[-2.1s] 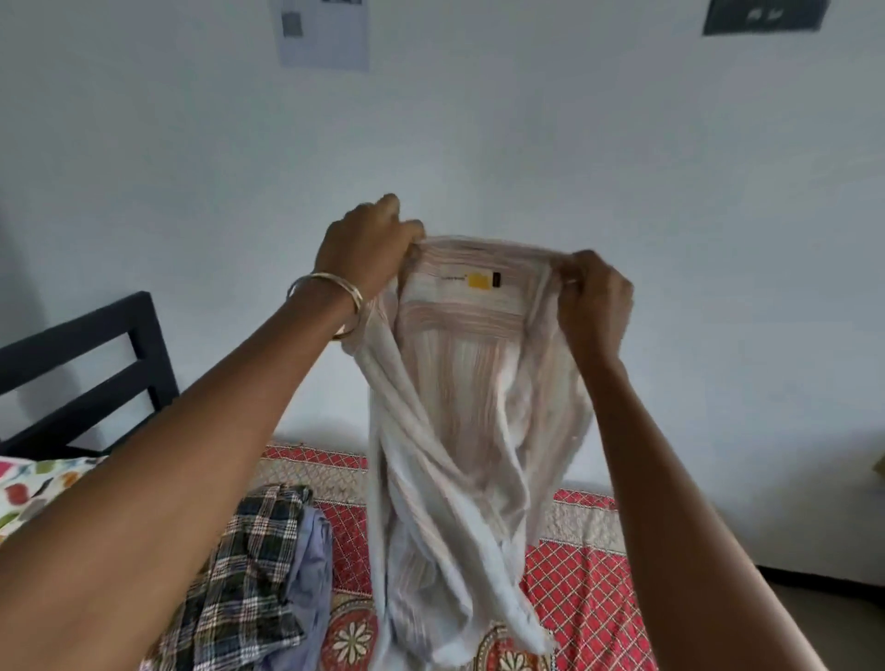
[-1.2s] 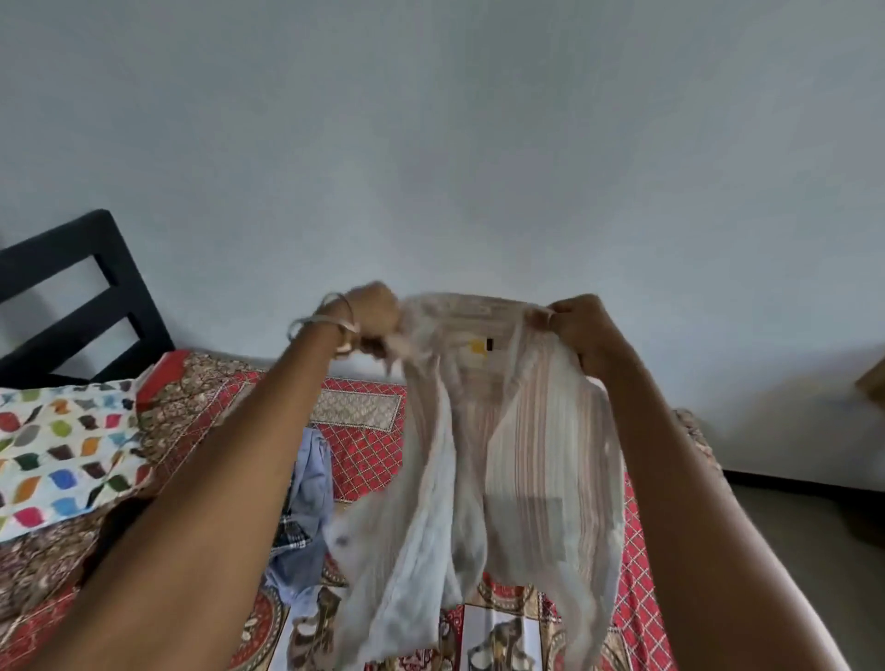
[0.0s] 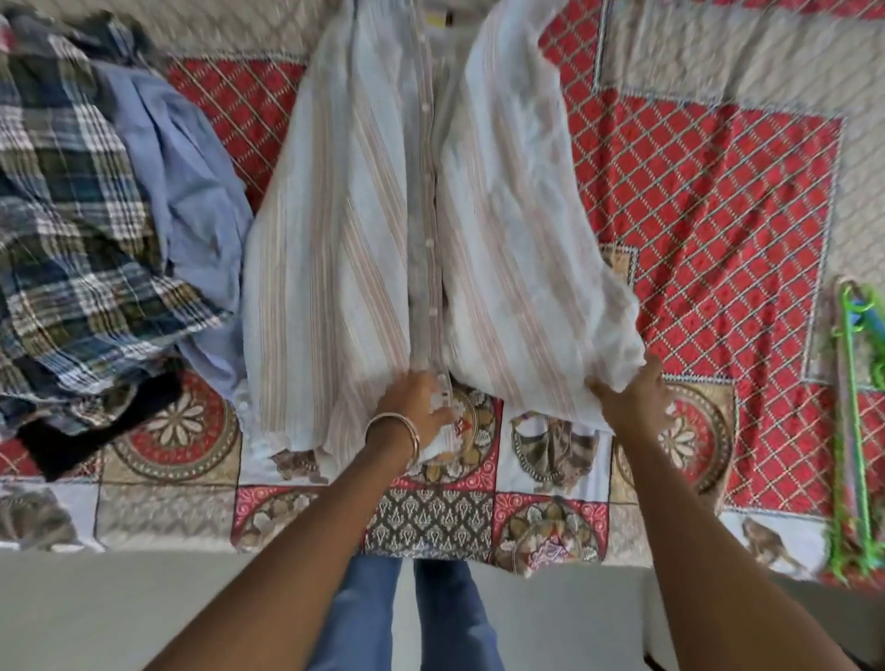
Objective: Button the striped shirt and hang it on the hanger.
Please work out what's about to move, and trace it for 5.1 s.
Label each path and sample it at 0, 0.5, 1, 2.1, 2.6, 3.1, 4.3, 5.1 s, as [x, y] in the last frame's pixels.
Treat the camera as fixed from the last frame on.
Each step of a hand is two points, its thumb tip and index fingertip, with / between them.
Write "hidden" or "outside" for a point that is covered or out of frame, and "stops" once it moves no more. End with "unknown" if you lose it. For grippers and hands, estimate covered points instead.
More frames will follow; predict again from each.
striped button-up shirt: [431, 214] [433, 228] [446, 230] [430, 229] [433, 231] [427, 233] [429, 239] [429, 229]
left hand: [455, 412]/[435, 391] [464, 409]/[396, 384] [430, 412]/[426, 395] [448, 387]/[445, 385] [439, 413]/[435, 412] [441, 408]/[437, 406] [447, 392]/[445, 407] [404, 429]/[351, 408]
right hand: [587, 382]/[648, 356] [600, 377]/[621, 383] [573, 431]/[553, 413] [488, 424]/[488, 423] [448, 411]/[451, 405] [458, 422]/[449, 414] [443, 406]/[451, 399] [542, 433]/[552, 437]

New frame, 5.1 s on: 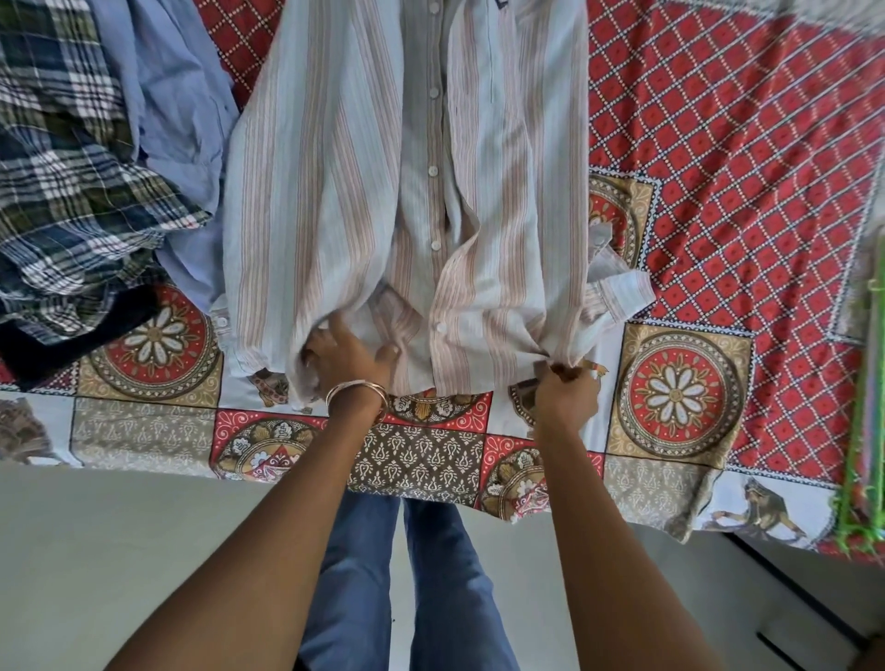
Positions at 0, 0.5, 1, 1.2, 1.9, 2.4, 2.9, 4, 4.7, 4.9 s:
striped button-up shirt: [431, 118] [433, 120] [449, 136] [440, 204] [424, 211] stops
left hand: [394, 347]/[338, 322] [376, 356]/[345, 328] [306, 376]/[309, 355] [291, 457]/[288, 458] [407, 344]/[412, 334] [421, 340]/[418, 348] [425, 353]/[426, 345] [439, 323]/[428, 348] [421, 350]/[423, 334] [419, 342]/[421, 328]
right hand: [543, 361]/[554, 368] [546, 307]/[556, 300] [618, 345]/[609, 340] [571, 432]/[562, 444] [427, 357]/[466, 342] [432, 361]/[433, 355] [436, 357]/[432, 350] [441, 358]/[439, 354] [442, 344]/[440, 352] [443, 353]/[445, 365]

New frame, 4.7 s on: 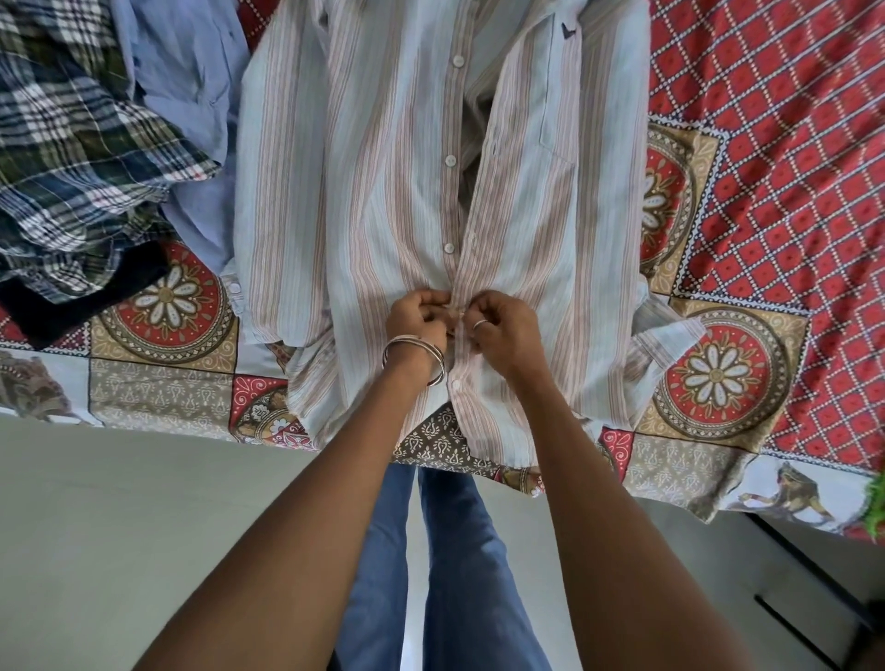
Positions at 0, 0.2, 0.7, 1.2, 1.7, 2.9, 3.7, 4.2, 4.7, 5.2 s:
striped button-up shirt: [451, 166] [454, 171] [451, 175] [453, 163] [466, 160] [470, 161] [467, 165] [473, 165] [481, 160] [484, 160]
left hand: [445, 321]/[448, 303] [443, 312]/[447, 296] [439, 252]/[448, 243] [457, 241]/[457, 240] [467, 238]/[470, 240] [464, 234]/[468, 239] [473, 157]/[470, 157] [468, 156]/[467, 173] [479, 147]/[478, 167] [483, 149]/[481, 162]
right hand: [470, 315]/[467, 324] [470, 325]/[472, 338] [465, 253]/[488, 242] [474, 263]/[474, 248] [484, 263]/[474, 253] [485, 260]/[476, 260] [499, 171]/[496, 169] [490, 166]/[491, 158] [494, 167]/[497, 158] [507, 158]/[492, 164]

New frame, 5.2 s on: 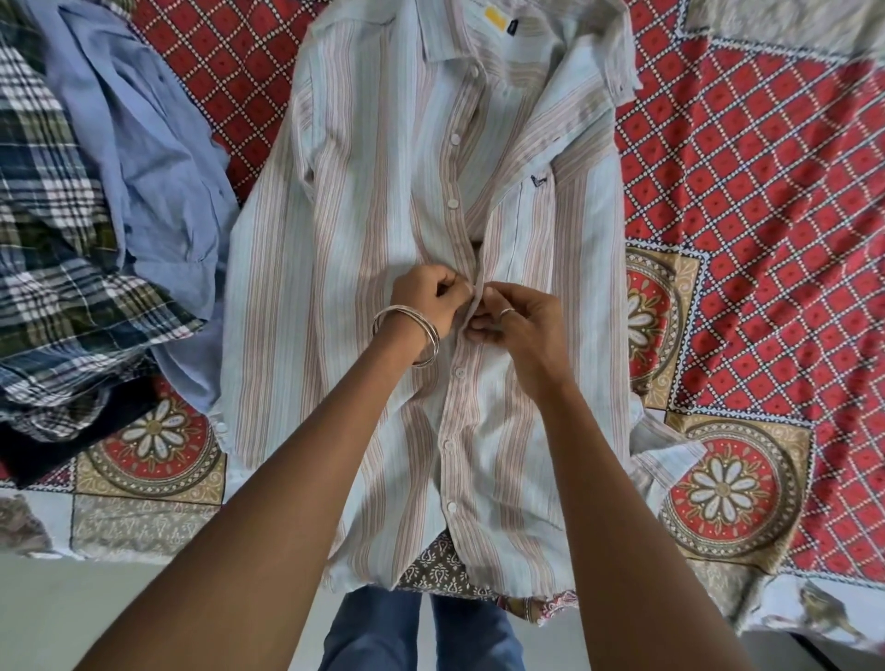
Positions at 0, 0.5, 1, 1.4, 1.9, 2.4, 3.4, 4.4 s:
striped button-up shirt: [467, 288] [464, 285] [471, 288] [470, 283] [463, 288] [417, 385] stops
left hand: [465, 282]/[464, 292] [463, 276]/[459, 299] [373, 268]/[343, 253] [346, 307]/[329, 323] [350, 309]/[312, 281] [299, 377]/[299, 329] [419, 322]/[414, 329] [425, 316]/[418, 334]
right hand: [489, 294]/[475, 296] [478, 296]/[474, 294] [564, 305]/[557, 301] [542, 345]/[581, 331] [562, 334]/[551, 352] [481, 396]/[502, 409] [432, 335]/[433, 330] [421, 343]/[423, 338]

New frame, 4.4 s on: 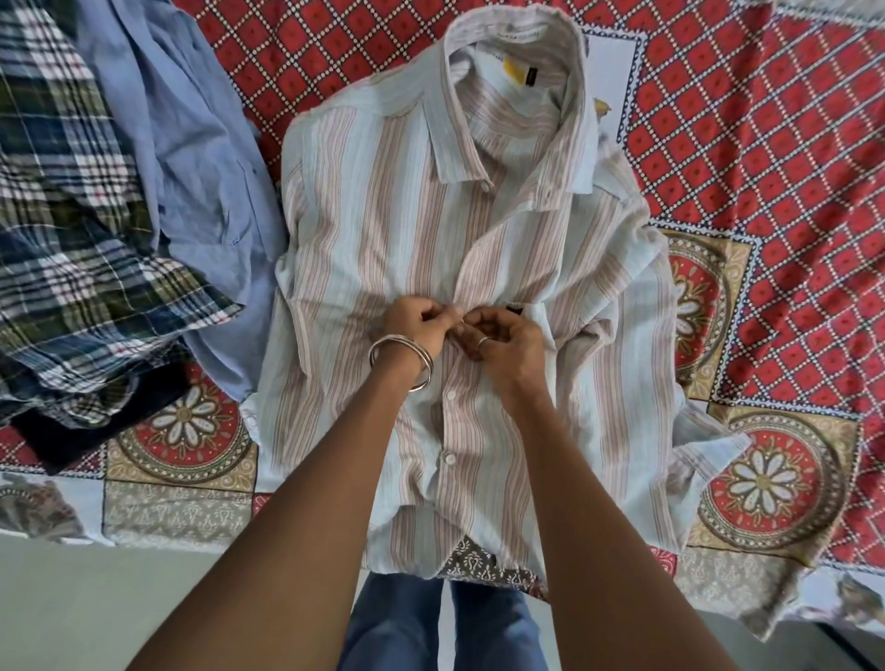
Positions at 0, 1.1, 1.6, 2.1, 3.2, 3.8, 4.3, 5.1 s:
striped button-up shirt: [456, 374] [456, 363] [454, 363] [465, 328] stops
left hand: [462, 303]/[454, 321] [394, 258]/[395, 201] [344, 151]/[299, 116] [375, 150]/[349, 121] [449, 276]/[445, 230] [529, 295]/[539, 283] [860, 435]/[853, 429] outside
right hand: [459, 330]/[463, 325] [528, 260]/[560, 243] [628, 201]/[644, 220] [626, 177]/[662, 167] [498, 289]/[540, 248] [642, 365]/[636, 342] outside outside

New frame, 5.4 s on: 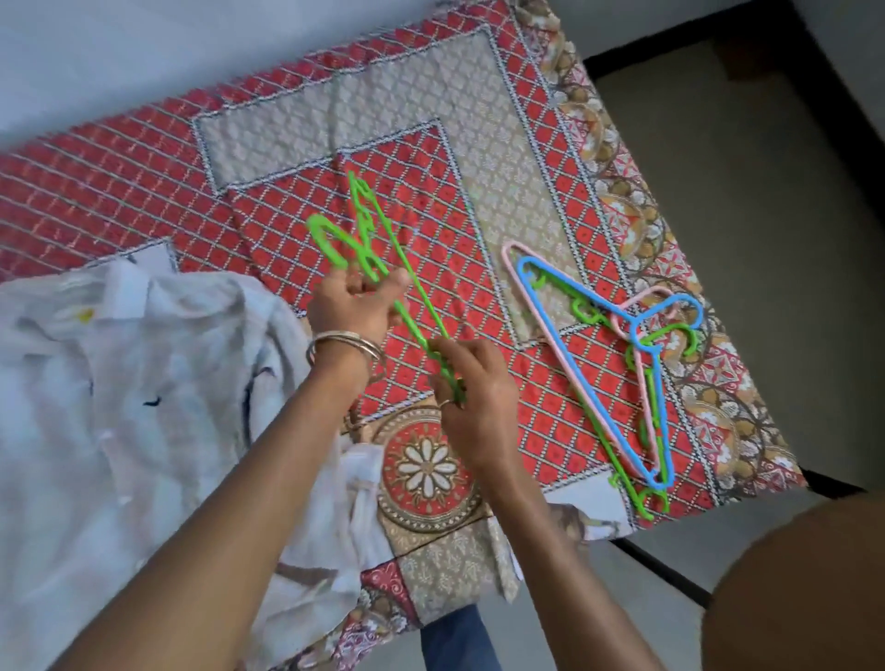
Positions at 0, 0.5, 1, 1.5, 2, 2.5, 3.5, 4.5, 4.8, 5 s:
striped button-up shirt: [124, 484] [124, 484] [124, 484] [132, 486] [110, 482] [97, 498] [135, 493] [124, 563] [83, 573] [85, 572]
green plastic hanger: [394, 291] [3, 461] outside outside outside [54, 332] [31, 371] stops
left hand: [405, 269]/[384, 278] [58, 418]/[43, 411] outside outside outside outside outside [2, 610]/outside outside [25, 488]/[47, 464]
right hand: [436, 379]/[434, 345] [79, 408]/[85, 351] [37, 252]/[10, 245] [6, 187]/outside [50, 258]/[44, 261] [117, 307]/[109, 306] [186, 410]/[246, 405] [200, 568]/[245, 542] [150, 524]/[140, 492] [85, 467]/[117, 470]

